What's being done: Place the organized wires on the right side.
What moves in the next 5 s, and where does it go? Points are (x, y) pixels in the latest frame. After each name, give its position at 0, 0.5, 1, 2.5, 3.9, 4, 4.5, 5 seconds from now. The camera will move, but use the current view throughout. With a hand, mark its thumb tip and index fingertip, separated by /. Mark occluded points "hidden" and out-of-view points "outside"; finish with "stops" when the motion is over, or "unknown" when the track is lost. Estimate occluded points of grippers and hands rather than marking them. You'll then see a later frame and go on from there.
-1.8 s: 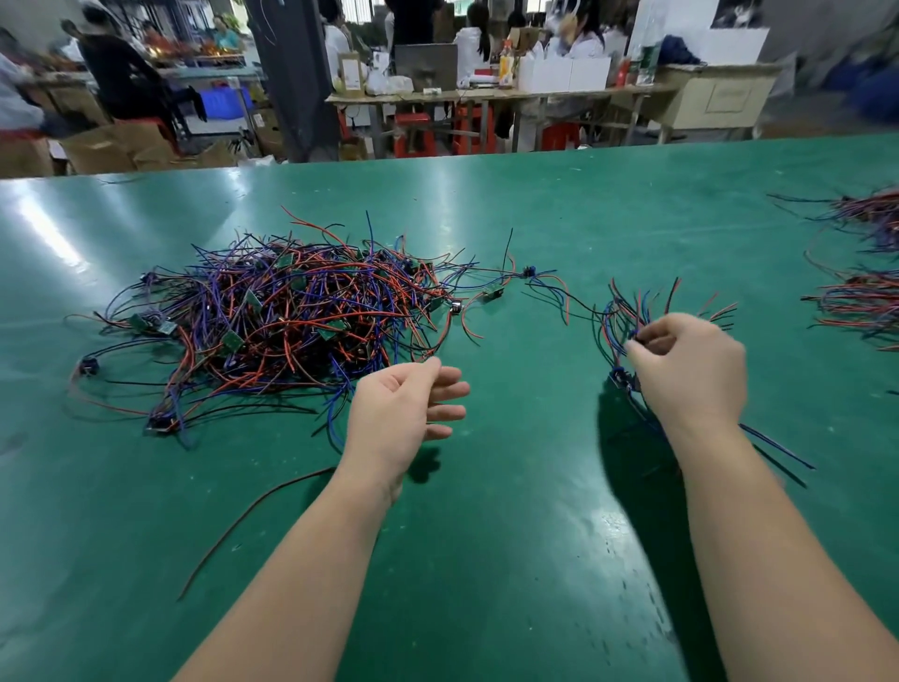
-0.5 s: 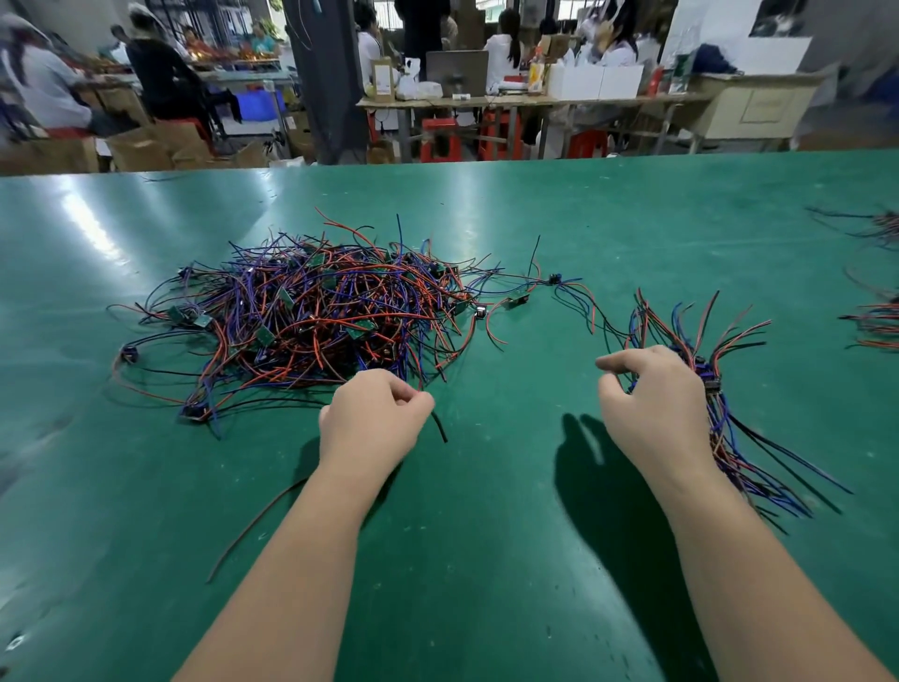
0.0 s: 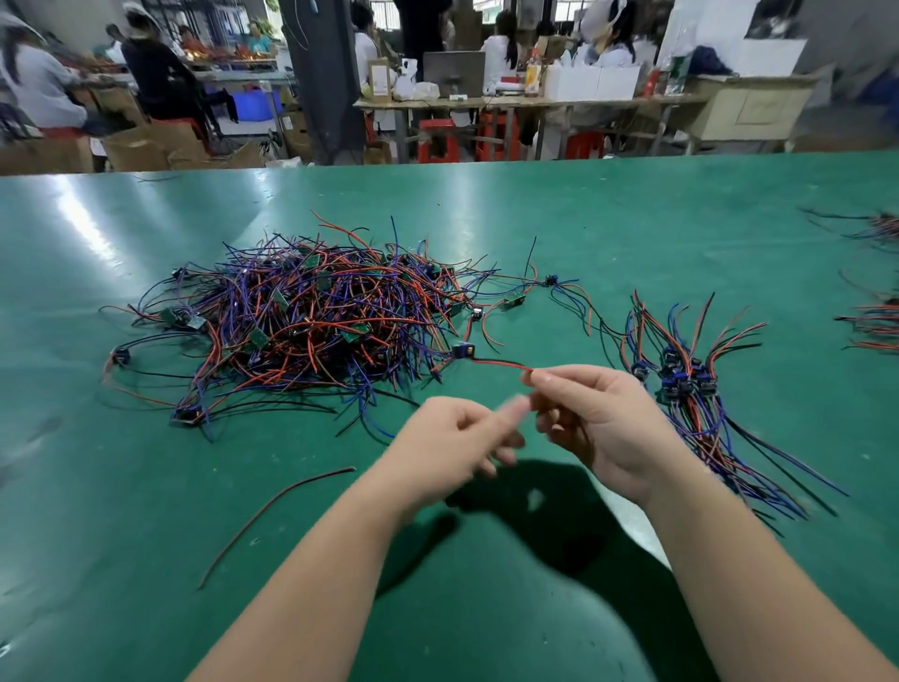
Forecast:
small circuit board with colored wires: (464, 350) (502, 400) (538, 440) (537, 425) (531, 411) (553, 398) (640, 396) hidden
left hand: (523, 391)/(520, 446) (526, 411)/(530, 424) (569, 457)/(555, 475) (538, 408)/(534, 402) (516, 402)/(514, 407) (509, 392)/(510, 398) (386, 397)/(362, 374) (383, 376)/(384, 370)
right hand: (530, 382)/(523, 384) (538, 367)/(507, 396) (537, 398)/(540, 396) (543, 382)/(531, 366) (506, 417)/(495, 374) (522, 393)/(518, 356) (656, 388)/(670, 402) (594, 376)/(585, 386)

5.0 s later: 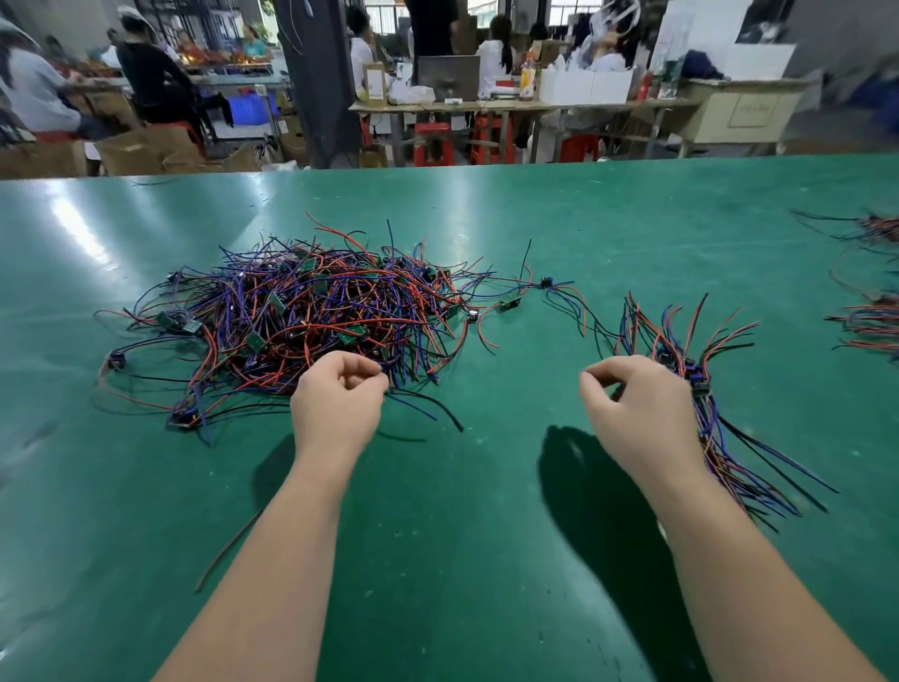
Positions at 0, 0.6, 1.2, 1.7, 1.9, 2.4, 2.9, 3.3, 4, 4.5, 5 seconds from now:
small circuit board with blue and black wires: hidden (479, 387) (492, 363) (564, 200) (560, 281) stops
left hand: (379, 379)/(380, 372) (598, 479)/(572, 485) (437, 347)/(460, 351) (412, 373)/(432, 357) (413, 377)/(434, 368) (385, 367)/(407, 343) (361, 358)/(386, 334) (312, 369)/(338, 324) (330, 385)/(347, 339) (326, 389)/(341, 341) (339, 338)/(383, 382)
right hand: (588, 376)/(580, 387) (530, 397)/(524, 380) (563, 368)/(564, 355) (581, 209)/(574, 191) (571, 274)/(561, 255) (415, 439)/(410, 422) (418, 387)/(411, 388) (425, 374)/(446, 371) (522, 328)/(521, 336) (377, 408)/(411, 411) (436, 314)/(454, 347)

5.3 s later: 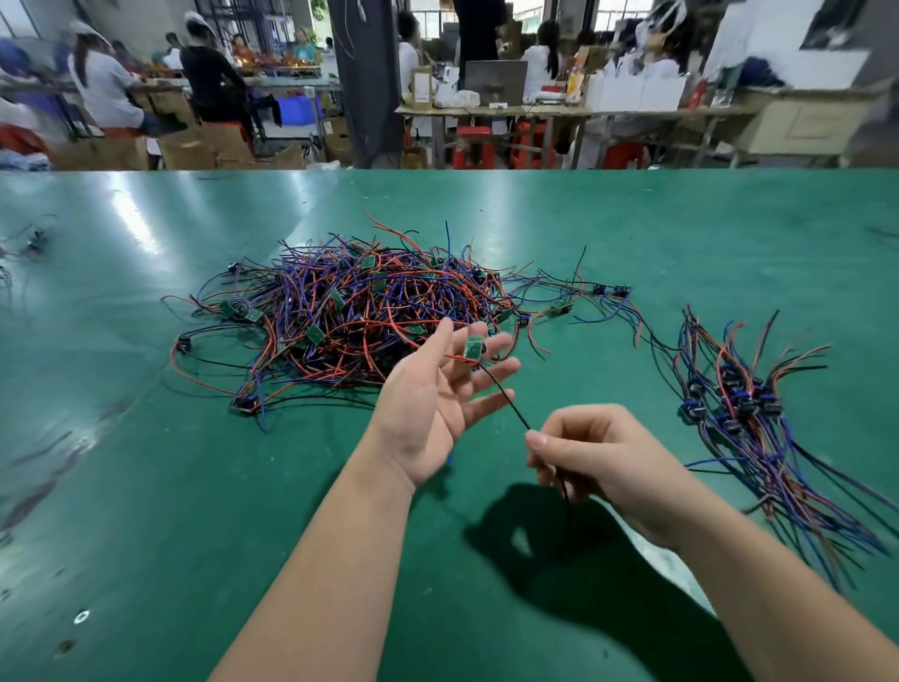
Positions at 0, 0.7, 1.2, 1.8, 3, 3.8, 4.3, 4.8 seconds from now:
small circuit board with red and black wires: (475, 347) (553, 429) (600, 277) (620, 292) stops
small circuit board with colored wires: hidden hidden hidden hidden (540, 362) (538, 368) (591, 402) (585, 444)
bundle of aligned wired circuit boards: (736, 408) (736, 408) (736, 408) (736, 408) (736, 408) (842, 439) (836, 455) (836, 455)
left hand: (454, 320)/(488, 327) (585, 463)/(566, 374) (536, 397)/(498, 327) (469, 381)/(456, 346) (550, 387)/(572, 393) (551, 392)/(568, 397) (592, 434)/(623, 452) (597, 453)/(593, 450)
right hand: (524, 440)/(535, 470) (569, 403)/(558, 413) (608, 259)/(614, 255) (500, 292)/(494, 284) (616, 406)/(599, 382) (703, 365)/(696, 360) (599, 387)/(579, 396) (567, 417)/(580, 399)

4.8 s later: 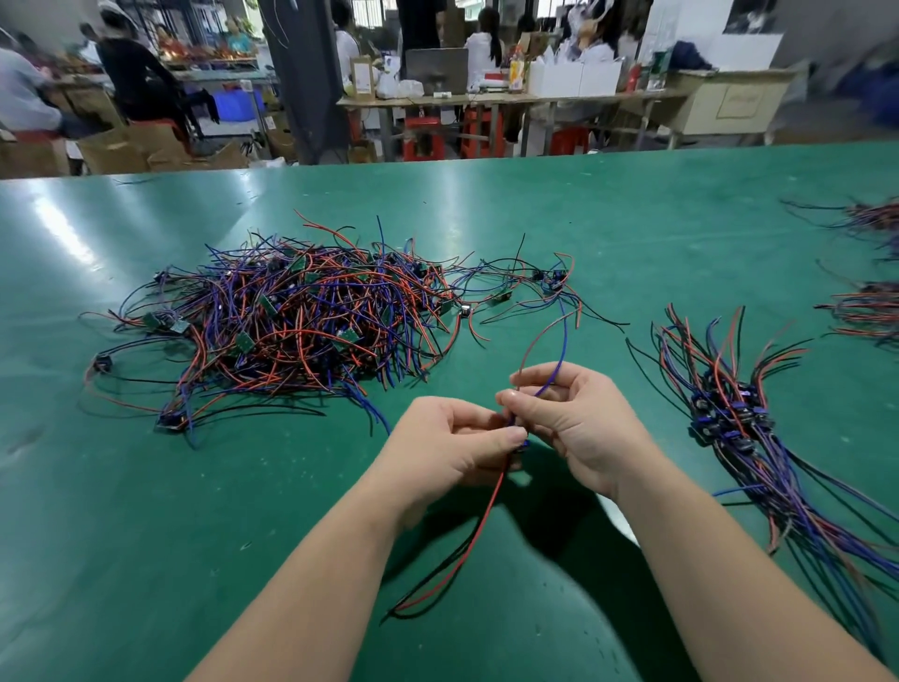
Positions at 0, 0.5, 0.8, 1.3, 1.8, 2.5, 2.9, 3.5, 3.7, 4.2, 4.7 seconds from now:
small circuit board with colored wires: (517, 429) (536, 473) (538, 504) (518, 511) (522, 467) (431, 336) (496, 374) (540, 442) (547, 474) (500, 434) (644, 400)
left hand: (527, 437)/(525, 434) (543, 472)/(548, 474) (544, 506)/(554, 502) (525, 512)/(553, 496) (529, 469)/(538, 479) (426, 329)/(430, 325) (521, 387)/(483, 372) (545, 434)/(541, 437) (551, 470)/(546, 471) (505, 418)/(501, 429) (365, 377)/(368, 387)
right hand: (499, 404)/(511, 385) (540, 378)/(542, 380) (542, 377)/(557, 363) (580, 350)/(583, 357) (520, 436)/(513, 441) (533, 412)/(531, 416) (506, 369)/(469, 384) (511, 405)/(513, 423) (561, 358)/(562, 377) (549, 373)/(546, 344) (648, 412)/(633, 405)

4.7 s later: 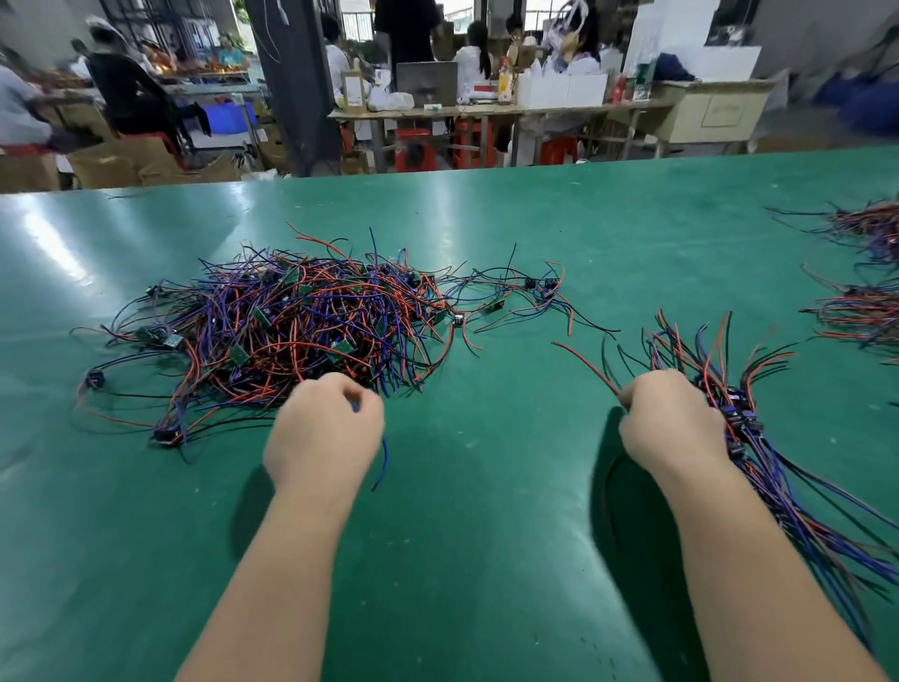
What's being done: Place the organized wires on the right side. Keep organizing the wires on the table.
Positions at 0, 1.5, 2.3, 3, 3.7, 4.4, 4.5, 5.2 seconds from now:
small circuit board with colored wires: (635, 405) (668, 412) stops
small circuit board with blue wires: (357, 402) (365, 408) (492, 395) (531, 299) (531, 299) (531, 299) (531, 299) hidden
small circuit board with colored wires: hidden hidden hidden hidden hidden (466, 405) (478, 385) (451, 361)
left hand: (359, 387)/(362, 397) (392, 424)/(358, 424) (465, 398)/(461, 400) (333, 393)/(321, 369) (303, 378)/(288, 397) (547, 460)/(549, 455) (564, 461)/(536, 467) (436, 361)/(462, 348)
right hand: (640, 417)/(625, 410) (516, 421)/(495, 419) (480, 386)/(485, 395) (519, 410)/(508, 410) (532, 422)/(511, 414) (492, 409)/(472, 408) (511, 394)/(491, 390) (519, 379)/(507, 413)

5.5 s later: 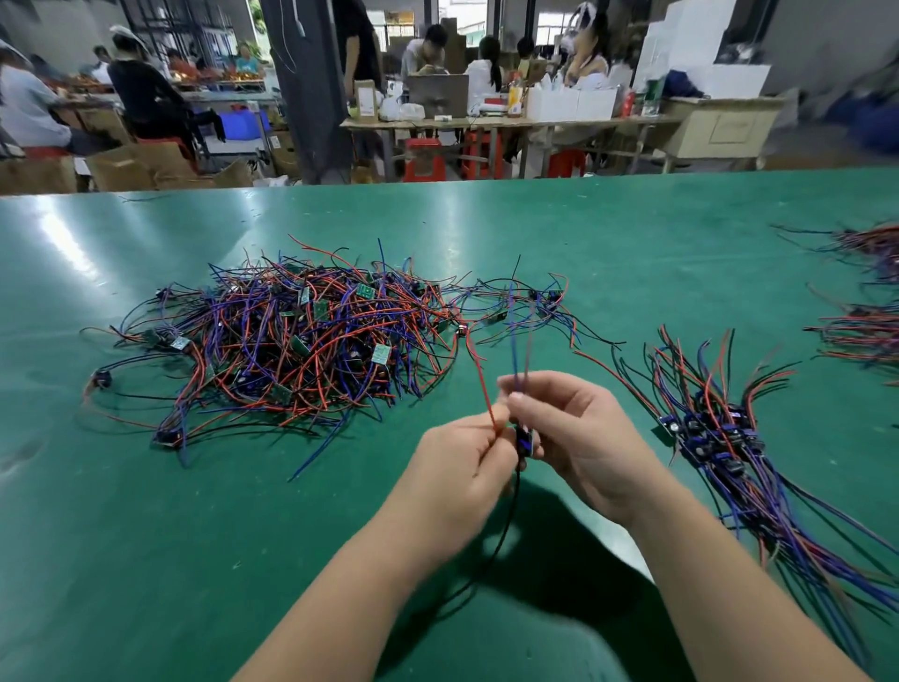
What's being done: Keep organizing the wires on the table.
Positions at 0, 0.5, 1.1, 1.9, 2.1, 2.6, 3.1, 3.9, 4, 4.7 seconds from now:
small circuit board with colored wires: (524, 442) (567, 410) (551, 530) (477, 375) (485, 393) (547, 427) (539, 553) (502, 414) (549, 398) (649, 434)
left hand: (512, 427)/(533, 431) (528, 469)/(564, 502) (565, 516)/(551, 512) (478, 389)/(479, 378) (522, 410)/(478, 399) (500, 401)/(507, 404) (550, 538)/(551, 539) (490, 410)/(503, 417) (458, 403)/(460, 396) (342, 388)/(342, 385)
right hand: (509, 407)/(495, 393) (560, 374)/(560, 374) (576, 372)/(588, 376) (519, 435)/(511, 424) (513, 403)/(494, 401) (538, 402)/(528, 412) (574, 377)/(574, 385) (505, 425)/(496, 410) (548, 406)/(541, 393) (543, 424)/(534, 418)

